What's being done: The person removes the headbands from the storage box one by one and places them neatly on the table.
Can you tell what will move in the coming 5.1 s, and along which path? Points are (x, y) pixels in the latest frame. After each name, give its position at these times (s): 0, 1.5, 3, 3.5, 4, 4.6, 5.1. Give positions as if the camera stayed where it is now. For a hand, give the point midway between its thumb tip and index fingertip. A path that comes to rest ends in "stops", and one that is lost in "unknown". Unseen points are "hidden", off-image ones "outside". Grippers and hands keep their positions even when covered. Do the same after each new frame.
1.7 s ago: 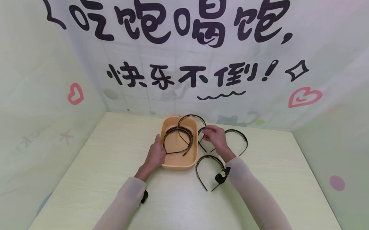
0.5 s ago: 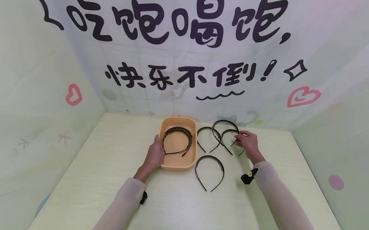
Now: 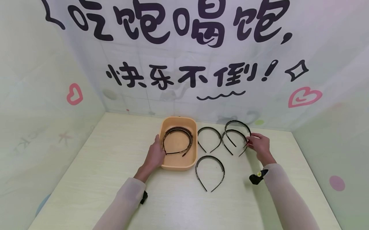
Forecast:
black toothed headband: (238, 135) (262, 142) stops
right hand: (244, 135) (267, 146) (271, 147) (256, 136) (234, 133) (208, 133) (190, 137)

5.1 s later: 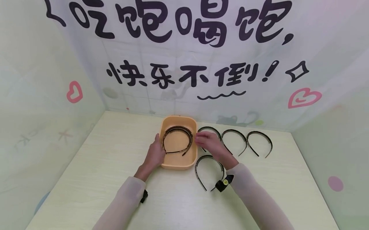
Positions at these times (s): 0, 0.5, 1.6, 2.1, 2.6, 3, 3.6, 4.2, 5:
large dark brown toothed headband: (178, 139) (178, 139) (177, 138) (176, 136) (176, 135) (176, 133) (177, 134) (179, 133) (179, 127)
right hand: (190, 137) (179, 135) (176, 138) (177, 135) (181, 131) (180, 131) (184, 131) (187, 131) (189, 129)

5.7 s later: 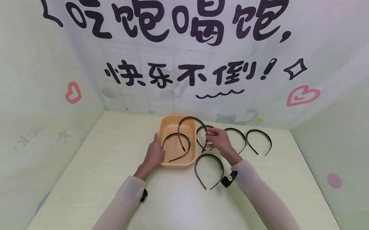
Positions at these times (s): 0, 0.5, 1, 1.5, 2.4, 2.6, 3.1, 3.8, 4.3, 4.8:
large dark brown toothed headband: (193, 132) (206, 139) (215, 147) (222, 154) (237, 167) (239, 168) stops
right hand: (201, 133) (214, 139) (223, 146) (230, 153) (246, 165) (248, 167) (250, 168) (250, 170) (251, 164) (237, 153)

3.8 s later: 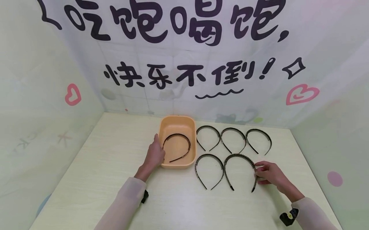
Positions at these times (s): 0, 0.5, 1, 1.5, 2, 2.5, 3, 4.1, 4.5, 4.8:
black toothed headband: (176, 147) (176, 147) (176, 147) (176, 147) (176, 147) (176, 147) (176, 147) (173, 142) stops
right hand: (250, 169) (251, 163) (237, 152) (216, 147) (200, 143) (186, 142) (174, 145) (178, 137) (178, 135) (175, 136)

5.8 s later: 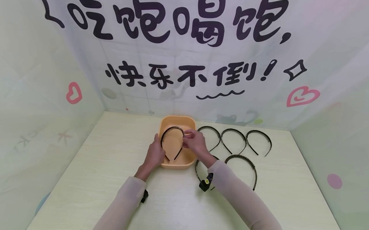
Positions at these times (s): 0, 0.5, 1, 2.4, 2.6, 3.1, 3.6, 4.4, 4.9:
black toothed headband: (172, 142) (176, 139) (183, 138) (212, 141) (219, 143) (233, 148) (246, 154) (253, 160) (258, 162)
right hand: (178, 136) (183, 134) (190, 133) (220, 137) (226, 139) (240, 144) (252, 150) (257, 157) (262, 160)

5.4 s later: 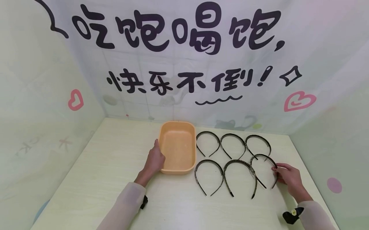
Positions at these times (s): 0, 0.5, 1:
right hand: (268, 167) (273, 169) (274, 170)

